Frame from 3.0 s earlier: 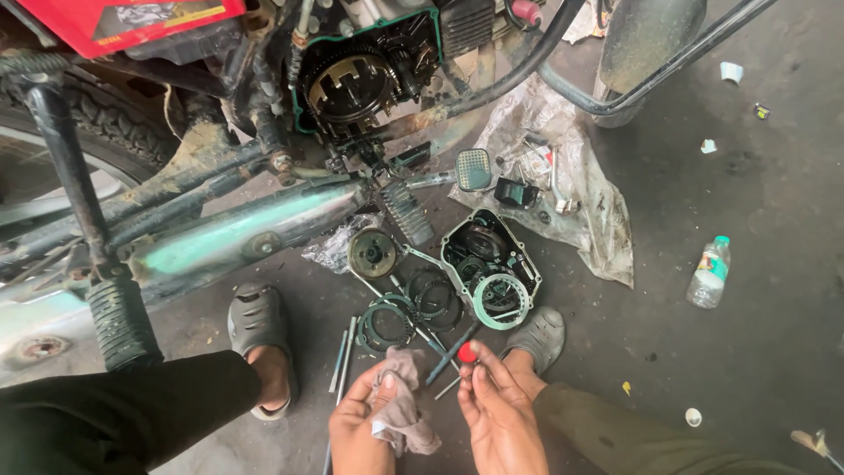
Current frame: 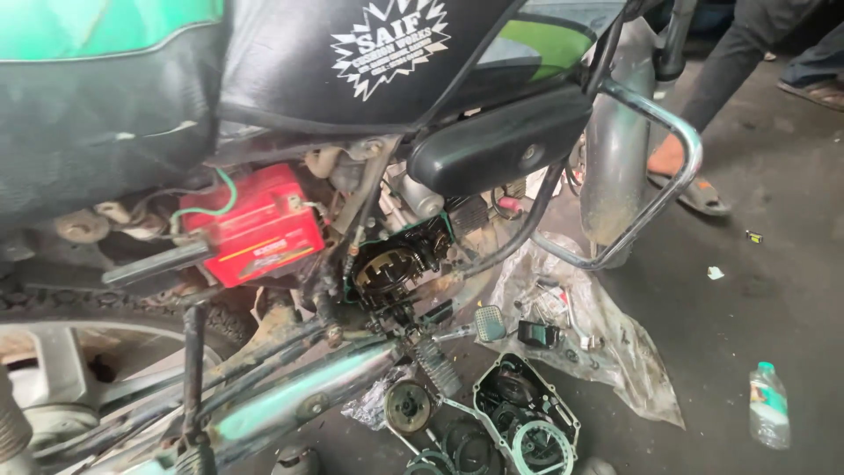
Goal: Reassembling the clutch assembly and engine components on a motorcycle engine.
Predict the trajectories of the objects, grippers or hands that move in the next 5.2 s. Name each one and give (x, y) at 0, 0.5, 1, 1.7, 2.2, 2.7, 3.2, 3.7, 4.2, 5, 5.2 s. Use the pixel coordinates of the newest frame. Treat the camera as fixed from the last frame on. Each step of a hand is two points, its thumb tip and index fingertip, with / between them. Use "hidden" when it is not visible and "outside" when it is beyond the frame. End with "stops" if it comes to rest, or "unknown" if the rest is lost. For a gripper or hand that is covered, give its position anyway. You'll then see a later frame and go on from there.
grey-brown cleaning rag: hidden (442, 438) (418, 271) (416, 273) (409, 282) (403, 277) (391, 299) (391, 305) (397, 295) (404, 282) (397, 286)
right hand: (581, 391)/(570, 376) (498, 371)/(474, 364) (415, 260)/(413, 258) (408, 282)/(418, 267) (402, 293)/(400, 284) (388, 292)/(386, 277) (401, 317)/(399, 320) (400, 307)/(398, 296) (399, 300)/(394, 300) (401, 307)/(393, 283) (392, 311)/(383, 287)

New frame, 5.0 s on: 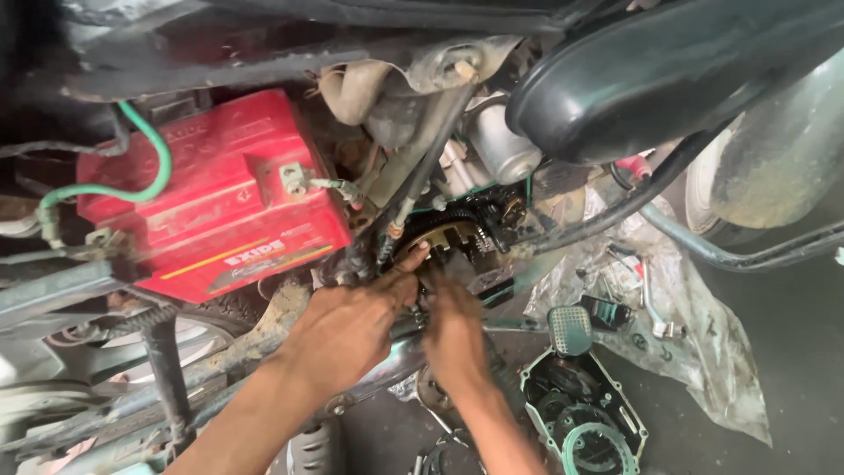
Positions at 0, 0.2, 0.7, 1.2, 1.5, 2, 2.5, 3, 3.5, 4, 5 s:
grey-brown cleaning rag: (448, 274) (439, 280) (424, 291) (414, 294) (405, 324) (424, 305) (444, 272) (441, 279) (435, 277) (434, 278) (447, 277)
left hand: (377, 325)/(409, 285) (375, 317)/(404, 285) (367, 311)/(388, 292) (374, 313)/(384, 293) (376, 318)/(398, 283) (371, 328)/(387, 306) (366, 323)/(389, 294) (362, 319)/(380, 298) (376, 311)/(399, 279) (380, 311)/(407, 275) (369, 318)/(401, 281)
right hand: (443, 312)/(433, 275) (430, 316)/(418, 280) (418, 310)/(429, 270) (405, 315)/(423, 266) (404, 336)/(418, 293) (431, 315)/(433, 284) (415, 268)/(438, 261) (443, 275)/(453, 269) (433, 274)/(439, 269) (431, 266)/(430, 268) (431, 291)/(436, 274)

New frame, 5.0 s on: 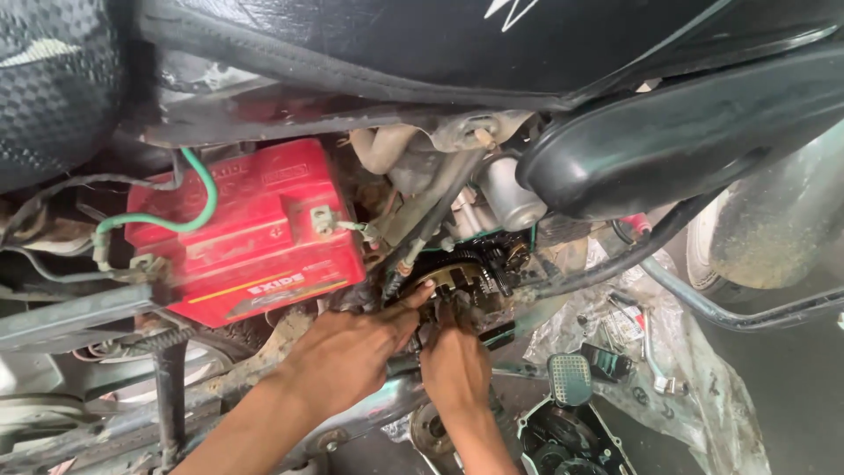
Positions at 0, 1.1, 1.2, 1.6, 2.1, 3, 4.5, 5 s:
grey-brown cleaning rag: (451, 314) (548, 386) (521, 356) (458, 315) (468, 314) (463, 309) (452, 283) (431, 327)
left hand: (374, 354)/(407, 318) (383, 341)/(416, 310) (386, 341)/(412, 316) (377, 344)/(408, 310) (382, 351)/(413, 311) (381, 346)/(411, 311) (389, 335)/(418, 277) (384, 332)/(425, 280)
right hand: (435, 327)/(440, 310) (562, 363)/(567, 356) (520, 360)/(524, 339) (457, 344)/(454, 308) (454, 343)/(453, 307) (445, 337)/(455, 307) (450, 294)/(444, 265) (427, 347)/(424, 318)

